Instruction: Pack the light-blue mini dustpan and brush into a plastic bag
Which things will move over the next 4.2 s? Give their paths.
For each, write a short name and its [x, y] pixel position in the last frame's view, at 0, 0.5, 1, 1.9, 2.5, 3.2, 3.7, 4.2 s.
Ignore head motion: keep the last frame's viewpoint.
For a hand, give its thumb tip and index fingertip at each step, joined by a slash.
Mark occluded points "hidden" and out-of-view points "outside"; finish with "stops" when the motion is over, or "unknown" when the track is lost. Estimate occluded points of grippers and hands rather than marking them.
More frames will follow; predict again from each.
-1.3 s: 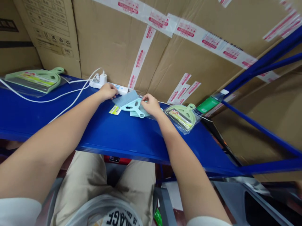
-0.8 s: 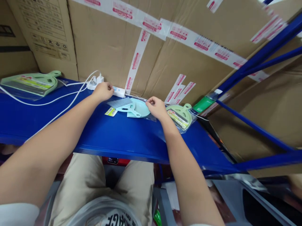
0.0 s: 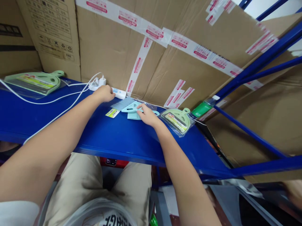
light-blue mini brush: [127, 107] [139, 98] [139, 96] [129, 111] [129, 110] [128, 109] [145, 95] [148, 97]
yellow label card: [113, 113] [121, 110] [125, 109] stops
left hand: [114, 97]/[112, 100] [121, 103]/[121, 102] [121, 99]/[122, 101] [115, 91]/[116, 94] [114, 90]/[116, 93] [115, 92]/[115, 94] [116, 90]/[116, 95] [125, 109]/[119, 111]
right hand: [137, 112]/[135, 110] [147, 105]/[147, 104] [147, 105]/[147, 104] [148, 107]/[146, 107] [142, 110]/[142, 108] [138, 114]/[136, 112] [154, 104]/[152, 102] [159, 103]/[157, 104]

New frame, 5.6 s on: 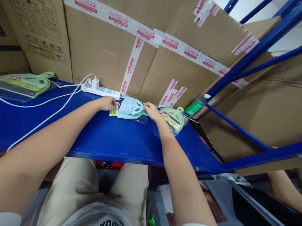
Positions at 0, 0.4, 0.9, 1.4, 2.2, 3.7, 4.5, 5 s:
light-blue mini brush: [132, 107] [131, 109] [131, 110] [132, 111] [133, 111] [116, 94] [120, 95] [128, 96]
light-blue mini dustpan: [130, 114] [130, 114] [130, 114] [132, 112] [131, 112] [115, 93] [120, 94] [126, 96]
clear plastic bag: [142, 119] [142, 119] [142, 119] [142, 119] [142, 119] [136, 112] [139, 108] [139, 104]
left hand: [113, 110]/[115, 109] [113, 109]/[116, 109] [114, 107]/[118, 107] [123, 111]/[127, 111] [123, 113]/[128, 112] [113, 92]/[112, 88] [117, 92]/[118, 89] [122, 92]/[124, 88]
right hand: [143, 108]/[142, 110] [143, 109]/[142, 110] [141, 111]/[143, 112] [140, 110]/[143, 110] [140, 111]/[145, 110] [149, 108]/[150, 106] [150, 108]/[151, 100] [146, 104]/[147, 95]

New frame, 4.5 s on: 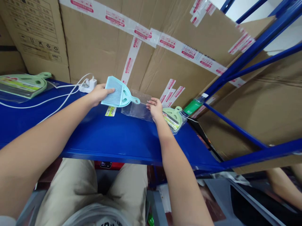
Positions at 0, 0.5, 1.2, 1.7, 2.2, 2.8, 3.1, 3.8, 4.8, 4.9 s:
light-blue mini brush: [118, 95] [125, 96] [122, 95] [128, 99] [136, 103] [137, 116] [136, 116] [136, 116] [134, 118] [134, 118]
light-blue mini dustpan: [117, 94] [123, 96] [121, 95] [126, 99] [135, 104] [136, 116] [135, 117] [134, 117] [132, 120] [132, 120]
clear plastic bag: [137, 108] [137, 104] [134, 104] [129, 101] [134, 105] [136, 117] [135, 117] [134, 117] [131, 120] [131, 120]
left hand: [115, 91]/[116, 89] [120, 92]/[122, 88] [119, 92]/[119, 90] [116, 92]/[114, 92] [113, 97]/[112, 93] [119, 108]/[116, 102] [116, 109]/[118, 105] [116, 110]/[119, 107] [119, 108]/[120, 104] [122, 107]/[123, 103]
right hand: [148, 107]/[149, 99] [145, 104]/[146, 95] [143, 101]/[144, 102] [145, 104]/[146, 103] [154, 104]/[153, 102] [153, 113]/[150, 110] [153, 113]/[151, 114] [149, 110]/[146, 109] [144, 106]/[140, 106] [139, 106]/[138, 105]

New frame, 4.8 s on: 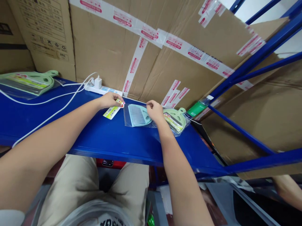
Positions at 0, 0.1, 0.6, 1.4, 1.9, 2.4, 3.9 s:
yellow label card: [113, 110] [116, 110] [127, 112] [138, 107] [138, 107] [135, 108] [135, 106]
left hand: [122, 107]/[124, 104] [125, 107]/[127, 102] [136, 108]/[139, 101] [139, 118]/[139, 118] [131, 101]/[133, 98] [139, 114]/[138, 111] [139, 98]/[139, 103]
right hand: [147, 107]/[144, 106] [143, 106]/[141, 105] [135, 104]/[140, 100] [144, 101]/[149, 100] [145, 100]/[150, 100] [143, 100]/[148, 100] [143, 98]/[145, 98]

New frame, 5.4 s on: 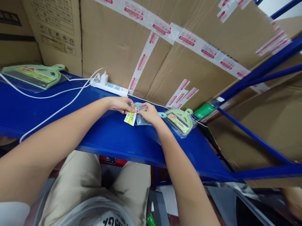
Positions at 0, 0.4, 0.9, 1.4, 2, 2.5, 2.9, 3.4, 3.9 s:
light-blue mini brush: [143, 119] [143, 119] [143, 119] [143, 119] [143, 119] [152, 116] [154, 115] stops
light-blue mini dustpan: [143, 121] [143, 121] [143, 121] [143, 121] [143, 121] [149, 116] stops
yellow label card: [132, 116] [133, 116] [138, 114] [138, 113] [142, 113] stops
left hand: [136, 115]/[133, 109] [138, 115]/[134, 108] [142, 108]/[137, 99] [140, 111]/[136, 101] [139, 109]/[138, 104] [141, 114]/[140, 105] [141, 111]/[139, 104] [142, 114]/[142, 106] [140, 111]/[140, 103]
right hand: [137, 112]/[138, 109] [136, 111]/[138, 108] [137, 111]/[138, 108] [139, 111]/[139, 107] [139, 111]/[140, 106] [165, 109]/[163, 108] [158, 111]/[156, 112] stops

